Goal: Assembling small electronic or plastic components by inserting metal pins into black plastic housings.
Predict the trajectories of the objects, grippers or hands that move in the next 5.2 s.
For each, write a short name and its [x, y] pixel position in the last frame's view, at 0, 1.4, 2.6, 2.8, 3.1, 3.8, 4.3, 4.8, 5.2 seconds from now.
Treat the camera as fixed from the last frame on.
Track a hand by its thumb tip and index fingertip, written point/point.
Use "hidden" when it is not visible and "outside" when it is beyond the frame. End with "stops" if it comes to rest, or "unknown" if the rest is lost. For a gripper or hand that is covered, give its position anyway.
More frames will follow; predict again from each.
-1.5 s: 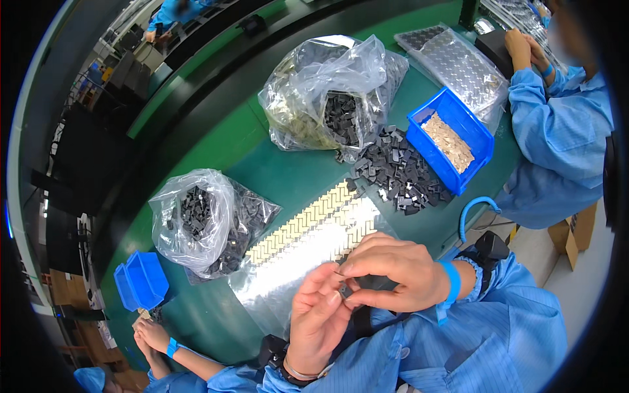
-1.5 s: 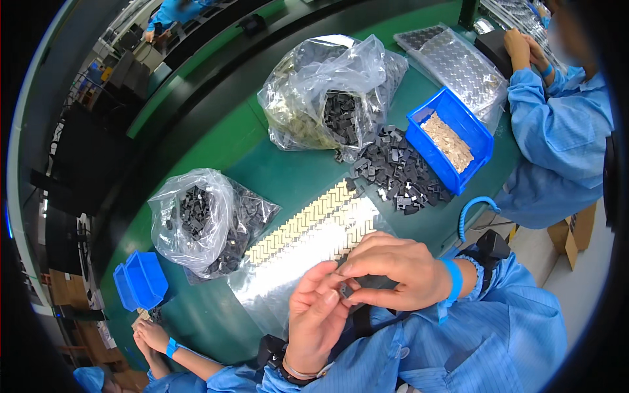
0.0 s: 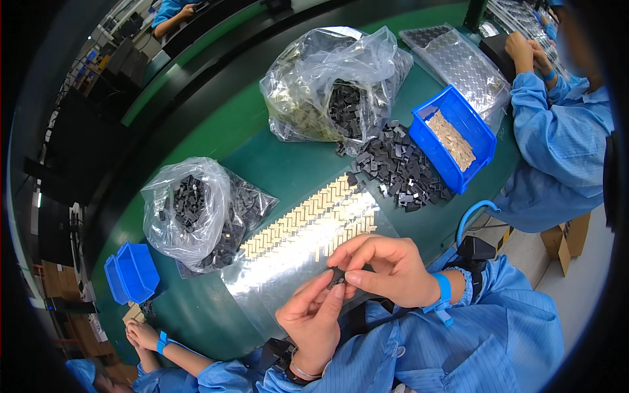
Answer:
small black plastic housing: [337, 276] [338, 279] [338, 280] [338, 281] [338, 282] [336, 278] [334, 284] [338, 298] [336, 292]
left hand: [339, 290]/[329, 270] [339, 291]/[330, 273] [343, 292]/[330, 276] [342, 292]/[328, 276] [341, 293]/[329, 276] [330, 291]/[328, 274] [331, 298]/[322, 280] [337, 304]/[321, 268] [348, 302]/[341, 273]
right hand: [353, 277]/[350, 274] [348, 282]/[352, 276] [345, 284]/[352, 277] [344, 284]/[349, 277] [343, 285]/[352, 277] [343, 282]/[347, 276] [340, 288]/[345, 276] [353, 298]/[346, 295] [348, 302]/[355, 295]

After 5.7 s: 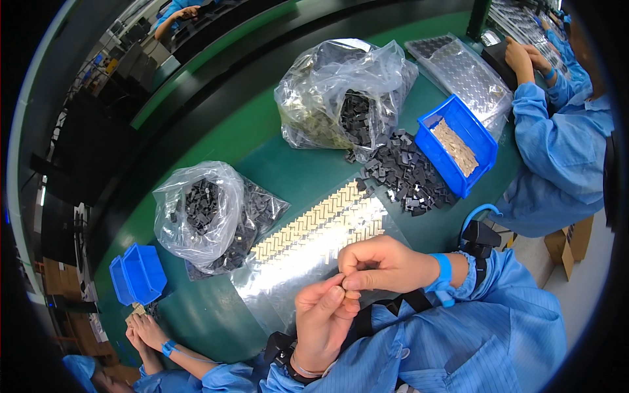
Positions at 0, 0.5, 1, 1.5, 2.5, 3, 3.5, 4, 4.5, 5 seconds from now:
small black plastic housing: [343, 284] [341, 276] [194, 265] hidden hidden hidden hidden hidden hidden hidden
small adhesive strip with tan backing: hidden hidden hidden hidden hidden [333, 271] [339, 284] [342, 280] [339, 288] [344, 291]
left hand: [334, 294]/[340, 278] [321, 279]/[336, 277] [191, 276]/[182, 258] [276, 277]/[263, 250] [322, 272]/[314, 244] [331, 290]/[336, 273] [338, 292]/[350, 286] [338, 291]/[343, 279] [342, 292]/[341, 282] [344, 296]/[345, 292]
right hand: [347, 284]/[352, 287] [349, 283]/[358, 274] [346, 281]/[353, 272] [337, 265]/[336, 254] [330, 258]/[332, 250] [360, 281]/[353, 278] [354, 286]/[351, 270] [350, 285]/[351, 275] [351, 289]/[346, 281] [351, 289]/[351, 284]

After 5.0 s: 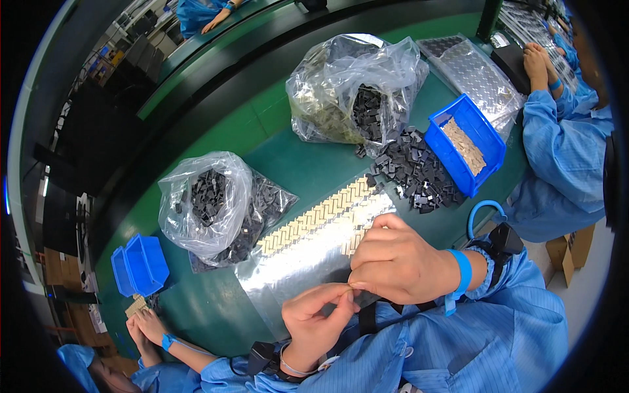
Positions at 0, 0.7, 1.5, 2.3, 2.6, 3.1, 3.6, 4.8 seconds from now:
small adhesive strip with tan backing: [351, 287] [348, 287] [349, 288] [348, 272] [350, 267] [353, 275] [347, 277] hidden
left hand: [350, 292]/[352, 288] [344, 293]/[348, 285] [343, 294]/[347, 287] [340, 280]/[348, 272] [345, 279]/[352, 267] [350, 286]/[351, 269] [340, 277]/[338, 270] [359, 294]/[361, 287]
right hand: [358, 285]/[358, 280] [361, 288]/[358, 285] [359, 283]/[359, 281] [449, 156]/[448, 148] [368, 276]/[363, 262] [366, 276]/[369, 270] [364, 274]/[362, 269] [488, 125]/[491, 126]

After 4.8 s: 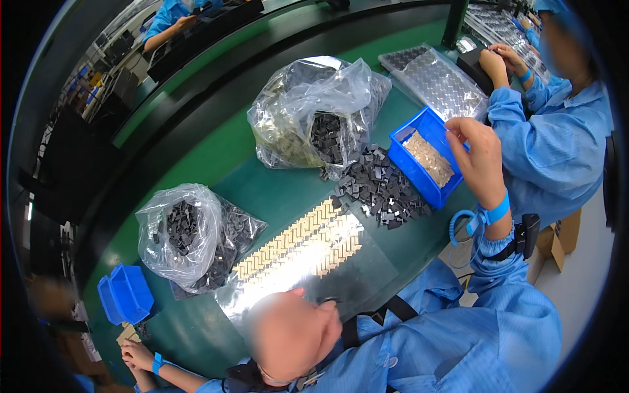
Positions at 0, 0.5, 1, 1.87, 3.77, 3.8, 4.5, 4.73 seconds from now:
small black plastic housing: hidden hidden hidden [347, 272] [334, 287] [334, 286] [328, 294] [335, 301]
left hand: [328, 312]/[327, 306] [347, 308]/[353, 303] [350, 267]/[342, 245] [325, 282]/[329, 260] [334, 298]/[327, 280] [334, 298]/[327, 280] [329, 304]/[320, 288] [333, 309]/[314, 281]
right hand: [450, 135]/[452, 136] [365, 289]/[361, 285] [374, 240]/[378, 237] [365, 272]/[365, 265] [341, 290]/[350, 284] [341, 290]/[350, 284] [339, 294]/[342, 282] [348, 298]/[340, 293]

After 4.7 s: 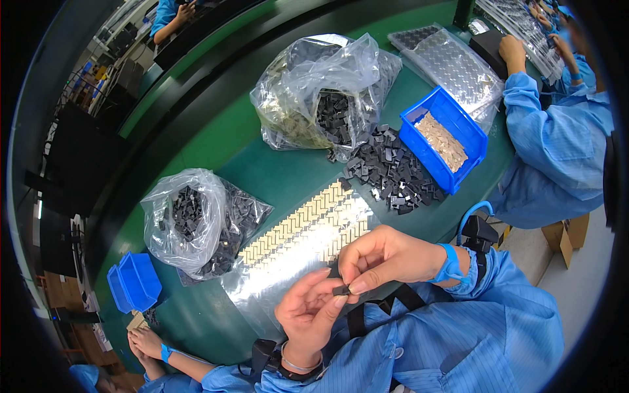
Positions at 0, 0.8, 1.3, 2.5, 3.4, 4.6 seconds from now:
small black plastic housing: [342, 291] [337, 288] [328, 273] hidden hidden hidden
left hand: [339, 299]/[321, 269] [339, 295]/[335, 273] [313, 280]/[326, 270] [236, 291]/[225, 281] [287, 297]/[285, 281] [330, 326]/[343, 312]
right hand: [355, 288]/[347, 283] [338, 286]/[348, 289] [334, 280]/[341, 272] [342, 305]/[335, 292] [285, 289]/[279, 274] [357, 316]/[339, 319]

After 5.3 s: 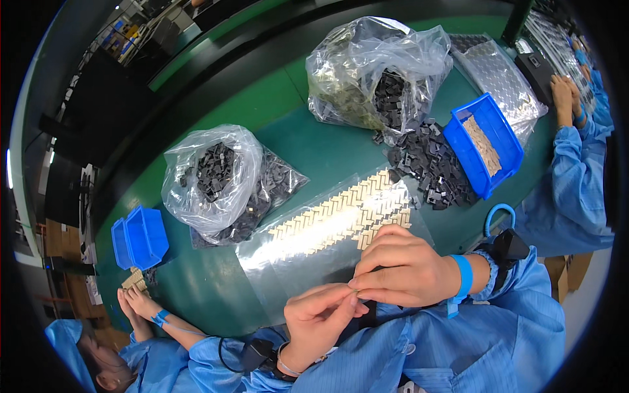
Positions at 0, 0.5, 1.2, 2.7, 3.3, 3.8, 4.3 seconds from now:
small adhesive strip with tan backing: [354, 291] [352, 290] [354, 285] hidden [402, 282] [471, 193] [459, 192]
left hand: [354, 298]/[359, 286] [351, 296]/[354, 288] [346, 288]/[345, 274] [343, 287]/[362, 288] [384, 292]/[394, 292] [403, 228]/[399, 198] [411, 209]/[412, 196]
right hand: [365, 297]/[359, 283] [373, 265]/[370, 261] [365, 285]/[359, 278] [495, 159]/[497, 154] [415, 279]/[406, 275] [478, 198]/[473, 198] [464, 204]/[464, 200]

